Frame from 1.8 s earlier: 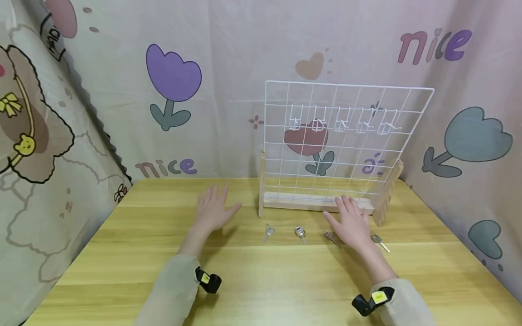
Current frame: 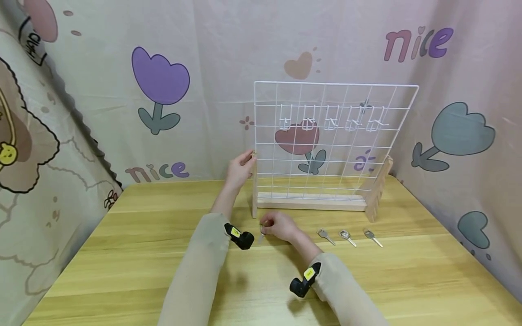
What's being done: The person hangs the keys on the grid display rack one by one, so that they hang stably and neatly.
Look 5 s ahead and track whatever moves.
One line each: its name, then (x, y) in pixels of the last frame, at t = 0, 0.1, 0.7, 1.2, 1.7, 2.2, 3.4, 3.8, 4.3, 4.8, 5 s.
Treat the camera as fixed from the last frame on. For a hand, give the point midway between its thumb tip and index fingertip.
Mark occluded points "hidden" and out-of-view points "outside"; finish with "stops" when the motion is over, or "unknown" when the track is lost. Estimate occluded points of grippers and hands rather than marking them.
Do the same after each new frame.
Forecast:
small silver key: (263, 233) (263, 233) (261, 237) (270, 227) (288, 194) (293, 162) (284, 130) stops
right hand: (255, 229) (255, 230) (258, 234) (267, 223) (285, 186) (290, 150) (282, 119) (281, 124) (290, 139) (297, 181) (297, 196)

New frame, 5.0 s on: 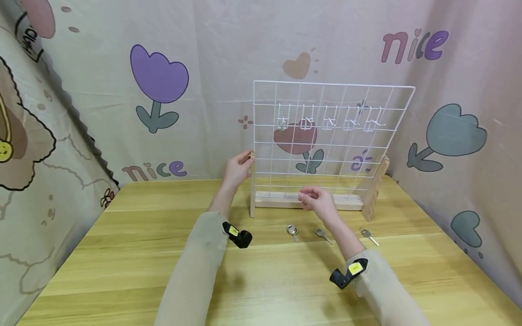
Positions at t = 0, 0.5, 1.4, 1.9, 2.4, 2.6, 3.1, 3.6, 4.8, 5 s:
round-headed silver key: (293, 232) (293, 232) (291, 231) (292, 231) (297, 198) (305, 177) (307, 144) (304, 135) stops
right hand: (295, 195) (290, 224) (288, 239) (291, 221) (297, 191) (305, 168) (312, 131) (310, 124) (315, 173) (316, 190)

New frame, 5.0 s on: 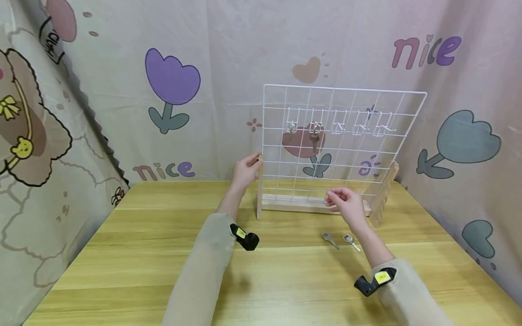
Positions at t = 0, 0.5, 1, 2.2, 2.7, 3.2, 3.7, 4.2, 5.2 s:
dark metal key: (329, 239) (329, 239) (331, 240) (331, 220) (332, 195) (336, 165) (339, 146) (338, 140) (338, 141)
right hand: (324, 193) (323, 225) (320, 235) (325, 215) (330, 186) (334, 153) (341, 133) (341, 126) (339, 136)

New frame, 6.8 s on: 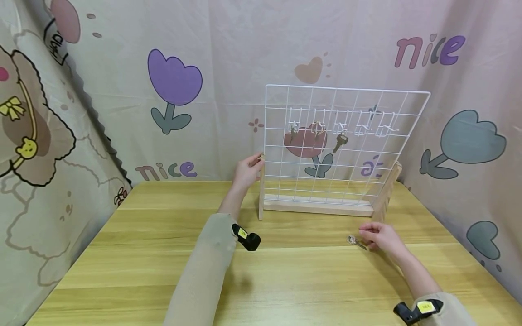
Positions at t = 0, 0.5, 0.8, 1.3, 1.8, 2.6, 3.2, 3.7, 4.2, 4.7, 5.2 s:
shiny silver key: (356, 242) (354, 240) (353, 240) (352, 242) (353, 239) (358, 196) (363, 164) (366, 143) (362, 144) stops
right hand: (356, 234) (354, 245) (352, 246) (350, 240) (350, 230) (358, 185) (364, 151) (372, 129) (367, 130) (367, 144) (374, 175)

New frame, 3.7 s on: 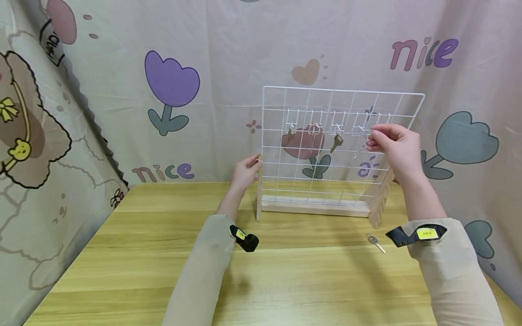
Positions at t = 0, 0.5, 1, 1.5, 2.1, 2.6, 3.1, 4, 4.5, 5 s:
long silver key: (376, 243) (376, 243) (376, 243) (376, 243) (376, 243) (376, 243) (375, 242) (373, 236) (369, 217) (377, 187)
right hand: (368, 130) (364, 131) (364, 145) (370, 176) (378, 218) (373, 234) (367, 239) (369, 232) (373, 210) (382, 179)

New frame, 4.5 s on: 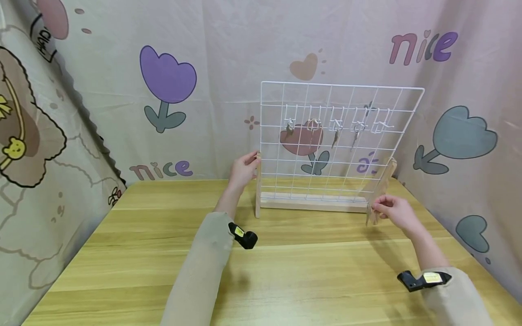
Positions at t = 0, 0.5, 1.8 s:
long silver key: (369, 214) (376, 183) (389, 137)
right hand: (372, 206) (381, 175) (391, 125)

